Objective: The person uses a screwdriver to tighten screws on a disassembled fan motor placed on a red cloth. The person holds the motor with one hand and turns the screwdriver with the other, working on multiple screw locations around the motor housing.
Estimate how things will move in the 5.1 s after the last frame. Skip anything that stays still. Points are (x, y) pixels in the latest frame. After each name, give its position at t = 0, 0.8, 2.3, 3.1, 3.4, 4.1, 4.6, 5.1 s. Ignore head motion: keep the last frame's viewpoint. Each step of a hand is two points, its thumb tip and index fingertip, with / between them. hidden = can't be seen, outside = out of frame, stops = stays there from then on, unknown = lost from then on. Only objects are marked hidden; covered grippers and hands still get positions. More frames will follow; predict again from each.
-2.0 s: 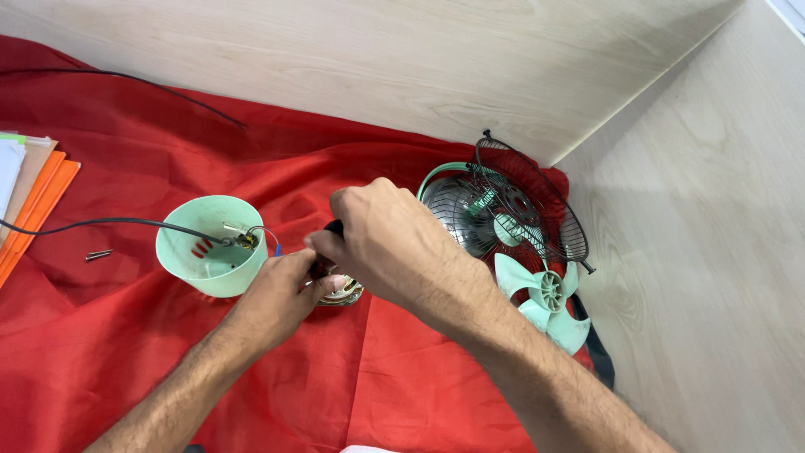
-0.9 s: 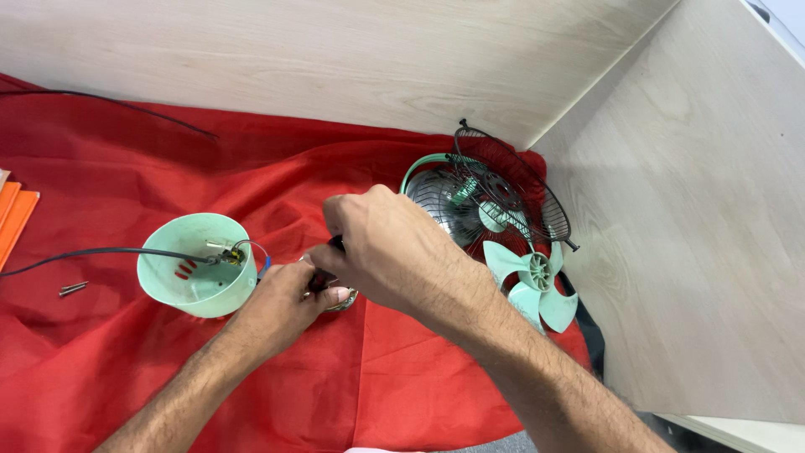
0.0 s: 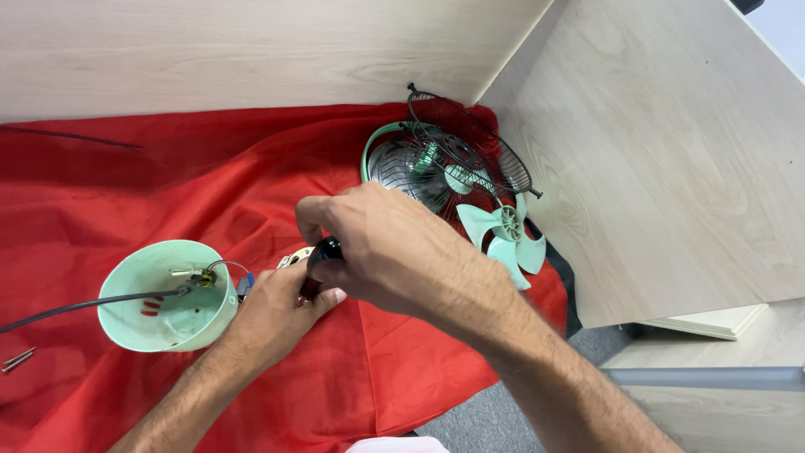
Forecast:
left hand: (342, 290)/(324, 278) (339, 294)/(323, 288) (334, 287)/(314, 292) (340, 283)/(322, 282) (332, 293)/(320, 290) (345, 289)/(327, 283) (342, 289)/(325, 285) (340, 291)/(334, 287)
right hand: (299, 268)/(318, 239) (314, 278)/(306, 249) (318, 269)/(360, 254) (327, 278)/(373, 251) (322, 286)/(310, 244) (312, 273)/(331, 247) (306, 263)/(355, 240) (284, 283)/(310, 224)

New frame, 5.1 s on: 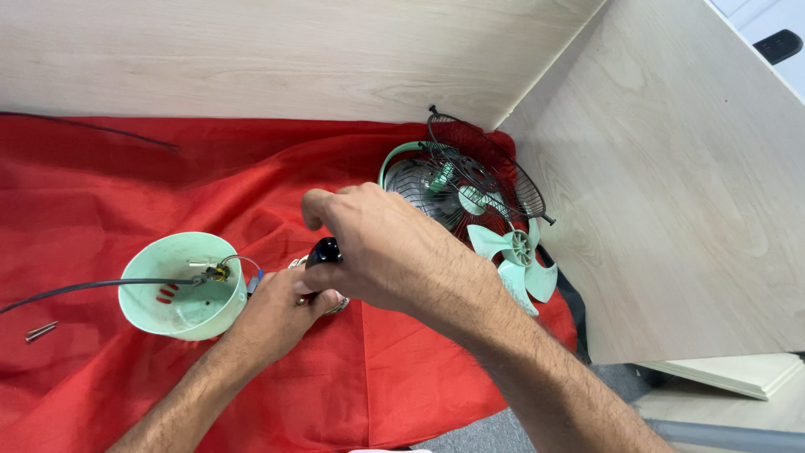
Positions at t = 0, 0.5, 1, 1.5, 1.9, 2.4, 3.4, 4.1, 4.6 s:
black-handled screwdriver: (318, 266) (311, 265) (313, 280) (319, 291) (306, 282) (307, 278) (310, 280) (319, 303) (323, 303)
left hand: (341, 296)/(336, 292) (339, 292)/(337, 284) (335, 297)/(321, 298) (340, 292)/(324, 301) (335, 289)/(304, 305) (334, 293)/(323, 296) (329, 295)/(314, 303) (276, 325)/(271, 310) (291, 334)/(286, 322)
right hand: (284, 278)/(313, 226) (302, 283)/(351, 260) (314, 269)/(368, 270) (316, 276)/(345, 261) (292, 261)/(354, 261) (303, 260)/(352, 262) (313, 283)/(310, 253) (336, 302)/(301, 279) (302, 312)/(316, 269)

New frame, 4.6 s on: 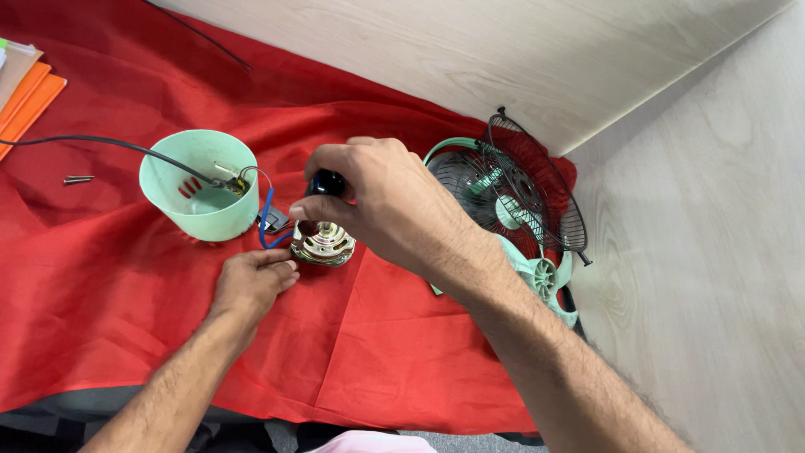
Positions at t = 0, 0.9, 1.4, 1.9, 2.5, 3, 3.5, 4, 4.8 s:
black-handled screwdriver: (313, 218) (300, 218) (297, 218) (302, 215) (302, 224) (310, 220) (315, 207) (306, 219) (312, 203)
left hand: (289, 266)/(290, 256) (319, 232)/(300, 226) (326, 241)/(310, 229) (324, 237)/(308, 232) (339, 236)/(329, 230) (334, 243)/(322, 236) (333, 233)/(325, 229) (331, 231)/(321, 225) (336, 238)/(323, 230)
right hand: (290, 216)/(319, 186) (299, 189)/(351, 207) (294, 194)/(329, 195) (287, 188)/(296, 171) (334, 220)/(350, 208) (268, 177)/(300, 163) (299, 210)/(319, 165) (306, 196)/(352, 200) (315, 208)/(333, 201)

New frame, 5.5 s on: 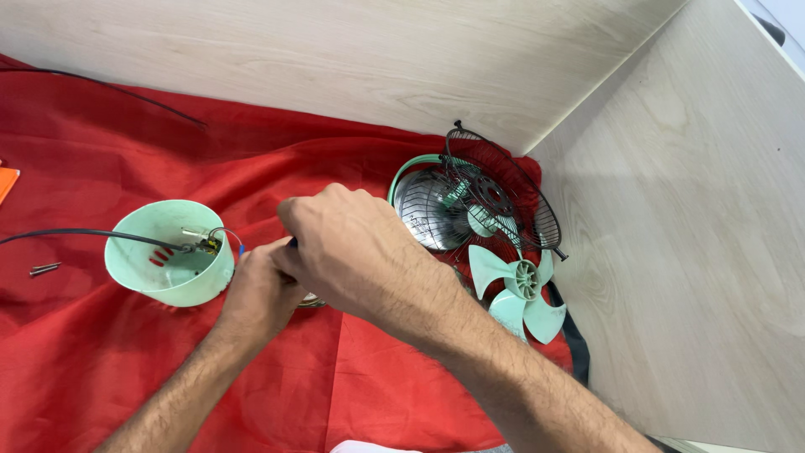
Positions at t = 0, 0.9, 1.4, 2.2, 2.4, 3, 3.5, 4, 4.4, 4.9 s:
black-handled screwdriver: (289, 258) (286, 253) (283, 278) (290, 245) (288, 260) (289, 269) (305, 270) (303, 286) (306, 285) (307, 276)
left hand: (319, 275)/(307, 268) (317, 282)/(311, 276) (316, 281)/(307, 276) (308, 273)/(305, 260) (311, 275)/(310, 260) (314, 283)/(303, 274) (319, 294)/(312, 283) (331, 291)/(318, 290) (335, 294)/(326, 287) (329, 294)/(315, 297)
right hand: (297, 261)/(328, 252) (277, 271)/(315, 244) (271, 262)/(326, 262) (256, 257)/(288, 217) (285, 243)/(328, 240) (290, 265)/(280, 241) (292, 296)/(316, 248) (310, 276)/(334, 257) (316, 277)/(342, 260) (309, 289)/(311, 263)

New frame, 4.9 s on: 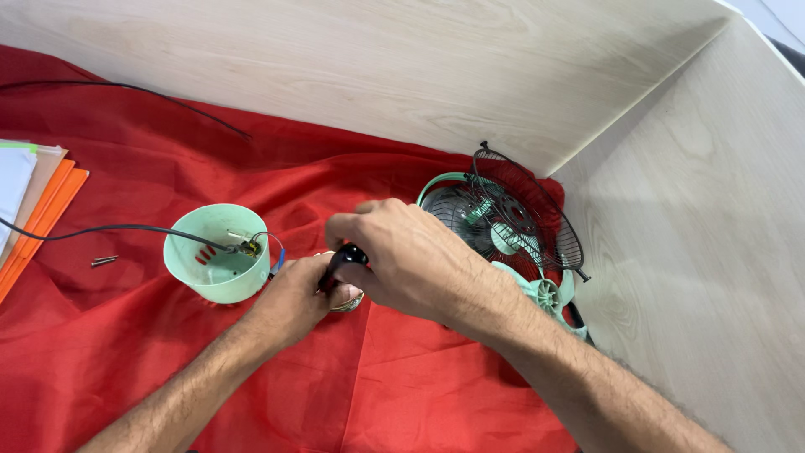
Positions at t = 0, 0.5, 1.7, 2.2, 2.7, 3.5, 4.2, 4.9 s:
black-handled screwdriver: (337, 268) (336, 266) (368, 240) (405, 248) (381, 263) (358, 259) (337, 250) (324, 246)
left hand: (354, 289)/(340, 291) (320, 282)/(317, 260) (314, 298)/(315, 292) (302, 302)/(304, 300) (304, 297)/(309, 299) (306, 291)/(313, 291) (308, 290)/(311, 289) (294, 289)/(306, 291)
right hand: (343, 275)/(346, 252) (330, 261)/(351, 244) (403, 197)/(407, 196) (433, 208)/(437, 201) (388, 230)/(394, 215) (359, 247)/(375, 217) (323, 257)/(362, 241) (317, 231)/(341, 229)

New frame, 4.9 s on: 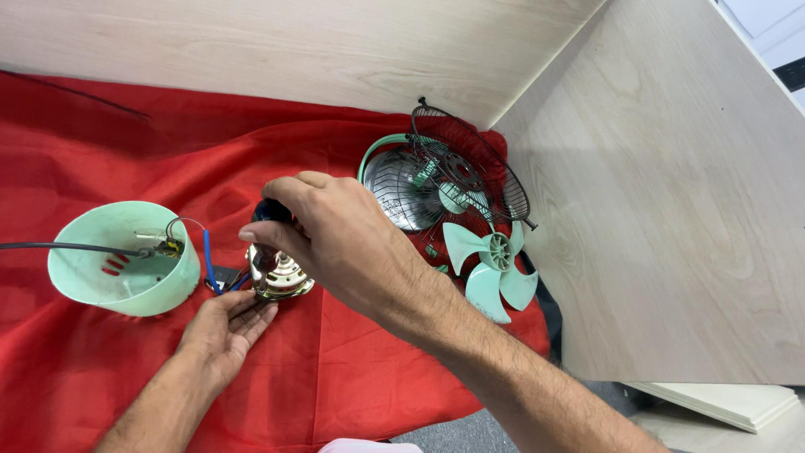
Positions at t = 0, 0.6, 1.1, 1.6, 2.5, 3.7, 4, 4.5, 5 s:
black-handled screwdriver: (265, 252) (273, 250) (280, 252) (302, 270) (283, 260) (287, 256) (296, 261) (279, 255) (280, 252)
left hand: (246, 292)/(260, 291) (250, 298)/(258, 297) (249, 303)/(255, 302) stops
right hand: (254, 236)/(282, 227) (250, 237)/(279, 210) (291, 233)/(281, 233) (285, 226)/(341, 239) (266, 232)/(309, 225) (276, 234)/(268, 229) (296, 235)/(345, 238) (262, 228)/(285, 207) (254, 268)/(263, 207)

